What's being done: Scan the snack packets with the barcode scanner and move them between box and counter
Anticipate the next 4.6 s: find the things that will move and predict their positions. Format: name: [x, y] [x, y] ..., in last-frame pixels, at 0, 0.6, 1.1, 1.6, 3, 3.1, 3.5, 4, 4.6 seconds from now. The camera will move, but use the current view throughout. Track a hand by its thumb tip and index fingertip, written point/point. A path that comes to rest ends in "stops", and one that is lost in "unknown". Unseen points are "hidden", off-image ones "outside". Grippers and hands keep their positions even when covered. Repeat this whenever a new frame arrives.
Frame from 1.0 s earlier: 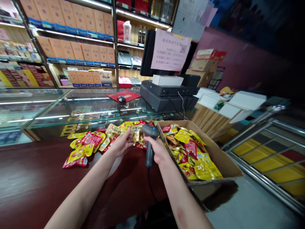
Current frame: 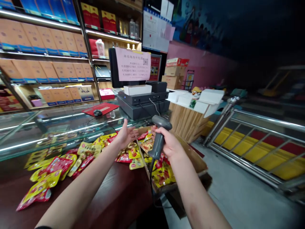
gray barcode scanner: [160, 134] [100, 159] [111, 165] [118, 167] [104, 158] [104, 158] [104, 157] [112, 155] [141, 139]
gold foil snack packet: hidden [85, 150] [98, 163] [104, 159] [98, 151] [98, 151] [98, 150] [101, 149] [125, 136]
left hand: [125, 119]/[136, 127] [82, 155]/[83, 153] [102, 164]/[99, 155] [107, 163]/[102, 154] [102, 151]/[103, 148] [102, 151]/[103, 148] [103, 152]/[104, 149] [104, 152]/[106, 149] [114, 124]/[128, 132]
right hand: [155, 130]/[154, 126] [93, 156]/[94, 154] [105, 161]/[107, 159] [111, 166]/[112, 162] [95, 159]/[96, 163] [96, 158]/[97, 164] [97, 158]/[97, 164] [103, 155]/[104, 151] [133, 135]/[133, 133]

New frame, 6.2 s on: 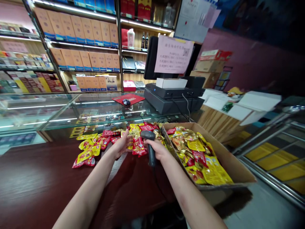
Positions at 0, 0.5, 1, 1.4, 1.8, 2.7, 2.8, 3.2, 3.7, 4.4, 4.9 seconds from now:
gray barcode scanner: [150, 145] [148, 145] [151, 147] [150, 150] [150, 150] [160, 146] [167, 142] [220, 129] [211, 133] [154, 149] [151, 152]
red snack packet: [139, 146] [137, 147] [137, 143] [137, 144] [136, 143] [145, 144] [151, 139] [194, 125] [197, 131] [202, 139] [202, 139]
left hand: [128, 130]/[135, 136] [139, 142]/[138, 136] [137, 140]/[136, 137] [139, 141]/[137, 136] [139, 141]/[138, 137] [138, 129]/[145, 136] [142, 122]/[151, 131] [190, 104]/[200, 118] [176, 109]/[180, 120] [126, 135]/[137, 143] [135, 143]/[138, 147]
right hand: [144, 142]/[144, 140] [141, 141]/[140, 139] [145, 144]/[145, 145] [144, 149]/[144, 152] [143, 148]/[144, 152] [153, 141]/[153, 139] [161, 137]/[161, 136] [213, 122]/[212, 121] [207, 126]/[206, 125] [147, 146]/[148, 146] [145, 148]/[144, 146]

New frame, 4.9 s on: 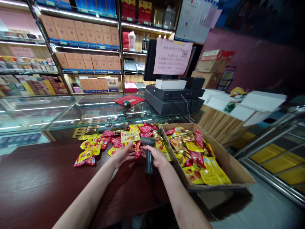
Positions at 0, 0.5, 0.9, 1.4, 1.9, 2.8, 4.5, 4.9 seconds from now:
gray barcode scanner: [149, 151] [147, 150] [147, 147] [142, 152] [145, 150] [212, 126] [141, 154] [150, 156]
red snack packet: [138, 149] [136, 146] [135, 139] [133, 131] [134, 131] [185, 123] hidden hidden
small yellow snack packet: [113, 151] [113, 151] [113, 151] [113, 151] [113, 151] hidden [131, 146] [139, 151]
left hand: [133, 143]/[137, 147] [136, 146]/[137, 144] [135, 139]/[134, 138] [133, 132]/[133, 131] [134, 133]/[134, 132] [180, 104]/[187, 117] [135, 151]/[131, 142] [144, 148]/[141, 144]
right hand: [143, 148]/[142, 146] [141, 147]/[141, 144] [141, 146]/[140, 143] [136, 152]/[137, 153] [139, 148]/[139, 146] [209, 118]/[210, 121] [136, 147]/[136, 148] [145, 148]/[144, 147]

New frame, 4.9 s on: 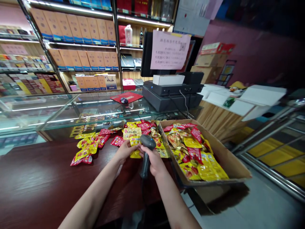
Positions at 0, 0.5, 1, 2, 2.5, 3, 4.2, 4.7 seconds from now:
gray barcode scanner: [147, 153] [146, 153] [144, 152] [150, 151] [189, 148] [236, 147] [133, 143] [138, 148]
small yellow snack packet: [135, 149] [134, 145] [132, 145] [137, 147] [178, 141] hidden hidden hidden
red snack packet: [118, 141] [118, 141] [118, 141] [118, 141] [118, 141] [118, 141] [118, 141] [130, 156]
left hand: [141, 145]/[138, 141] [136, 144]/[135, 139] [135, 146]/[135, 140] [136, 143]/[137, 140] [165, 121]/[173, 133] [186, 114]/[199, 127] [115, 132]/[116, 134] [129, 156]/[127, 154]
right hand: [142, 146]/[141, 144] [138, 149]/[138, 150] [137, 150]/[138, 154] [143, 147]/[143, 144] [180, 140]/[177, 135] [225, 136]/[218, 130] [127, 139]/[128, 140] [132, 144]/[133, 144]

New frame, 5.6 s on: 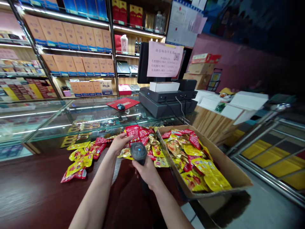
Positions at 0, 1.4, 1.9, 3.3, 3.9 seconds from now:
gray barcode scanner: [140, 161] [154, 146] [203, 125] [134, 148] [129, 148]
red snack packet: [133, 134] [143, 142] [184, 123] hidden hidden
pale yellow snack packet: [125, 153] [125, 153] hidden hidden [111, 142]
left hand: [134, 136]/[133, 134] [139, 136]/[141, 138] [174, 106]/[190, 116] [114, 143]/[122, 148] [113, 142]/[117, 142]
right hand: [132, 160]/[134, 158] [146, 140]/[147, 139] [194, 117]/[195, 118] [129, 148]/[128, 145] [125, 147]/[123, 143]

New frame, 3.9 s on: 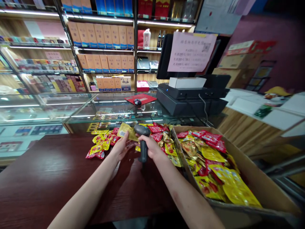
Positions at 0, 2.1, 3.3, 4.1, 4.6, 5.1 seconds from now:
gray barcode scanner: [143, 140] hidden [291, 162] [179, 152] [164, 145] [154, 140]
pale yellow snack packet: [127, 132] [138, 133] [219, 147] [228, 150] stops
bunch of yellow and red snack packets: [100, 144] [100, 144] [100, 144] [100, 144] [107, 146] [117, 145]
left hand: [128, 132]/[132, 133] [134, 129]/[134, 128] [197, 117]/[211, 130] [105, 123]/[115, 128] [114, 136]/[114, 133] unknown

